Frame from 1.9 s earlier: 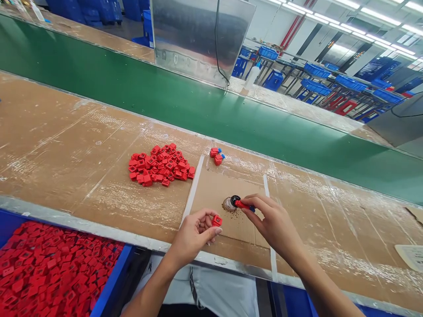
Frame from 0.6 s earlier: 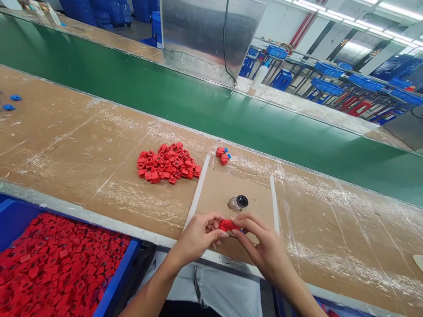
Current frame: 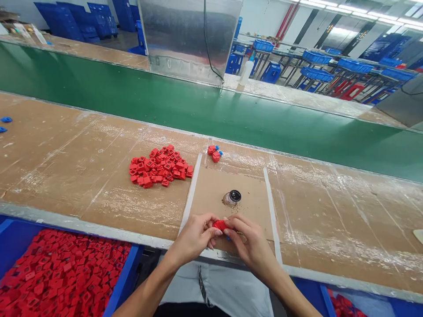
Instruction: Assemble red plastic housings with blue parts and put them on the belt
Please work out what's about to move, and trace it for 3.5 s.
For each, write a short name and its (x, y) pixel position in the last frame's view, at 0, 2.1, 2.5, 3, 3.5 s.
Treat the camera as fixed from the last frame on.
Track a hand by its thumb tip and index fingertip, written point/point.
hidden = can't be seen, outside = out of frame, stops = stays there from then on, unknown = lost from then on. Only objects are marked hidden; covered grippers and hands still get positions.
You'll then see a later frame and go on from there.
left hand: (221, 229)/(224, 230) outside outside outside outside
right hand: (229, 227)/(222, 233) outside/(108, 298) (99, 283)/(103, 265) (106, 286)/(111, 275) (114, 286)/(120, 275)

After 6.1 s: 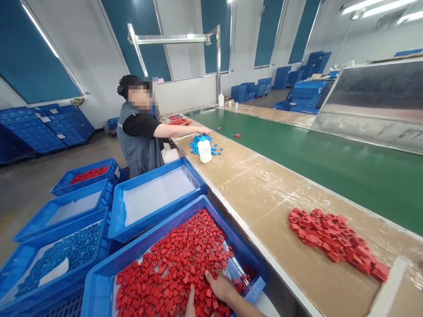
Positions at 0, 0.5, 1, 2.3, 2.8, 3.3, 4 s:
handful of red housings: (204, 298) (195, 269) (201, 233) (310, 194) hidden hidden hidden
right hand: (206, 271)/(210, 272) (203, 260)/(204, 258) (210, 226)/(210, 216) (352, 182)/(344, 177) outside outside (205, 255)/(209, 241)

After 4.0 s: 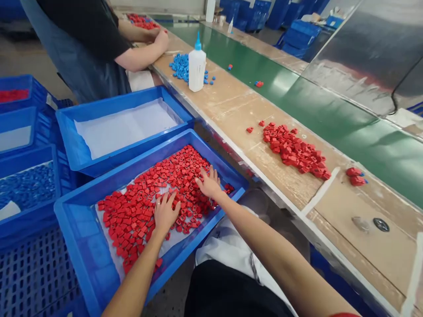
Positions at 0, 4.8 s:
right hand: (197, 182)/(200, 171) (169, 198)/(161, 198)

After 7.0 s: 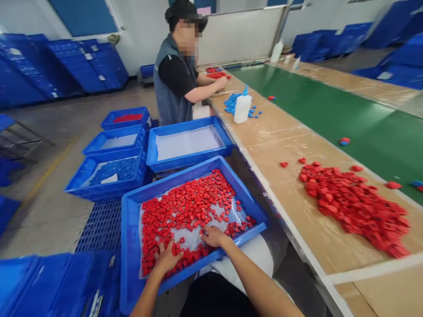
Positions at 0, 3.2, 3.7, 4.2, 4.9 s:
red and blue plastic assembly: (418, 186) (418, 186) (418, 186) outside outside

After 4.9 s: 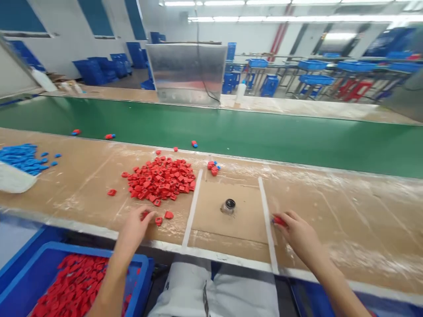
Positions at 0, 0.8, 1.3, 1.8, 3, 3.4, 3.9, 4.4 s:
red and blue plastic assembly: (280, 221) (263, 198) (226, 188) (214, 192) (206, 195) (205, 195) (204, 195) (199, 190)
red plastic housing: (144, 215) (210, 214) (216, 218) (217, 219) (216, 219) (215, 218) (215, 219) (218, 220)
left hand: (156, 211)/(155, 216) (211, 215)/(211, 208) (215, 222)/(218, 215) (218, 222)/(218, 218) stops
right hand: (278, 222)/(275, 219) (270, 213)/(265, 203) (248, 206)/(242, 199) (239, 206)/(236, 204) (235, 207)/(233, 208) (234, 207)/(234, 208) (233, 208)/(231, 208) (239, 203)/(235, 199)

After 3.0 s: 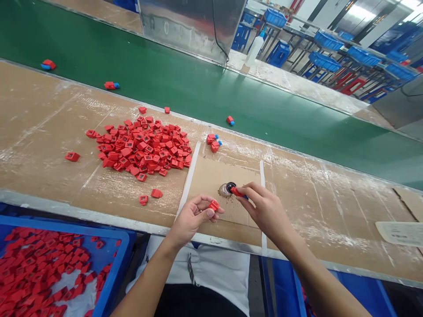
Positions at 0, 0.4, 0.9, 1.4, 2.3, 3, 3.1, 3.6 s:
red and blue plastic assembly: (239, 193) (238, 192) (236, 192) (246, 187) (239, 197) (227, 209) (226, 210) (223, 212)
right hand: (239, 194)/(235, 194) (238, 195)/(235, 194) (237, 194)/(233, 193) (247, 191)/(242, 185) (241, 201)/(238, 192) (229, 213)/(226, 207) (229, 213)/(224, 210) (225, 213)/(218, 215)

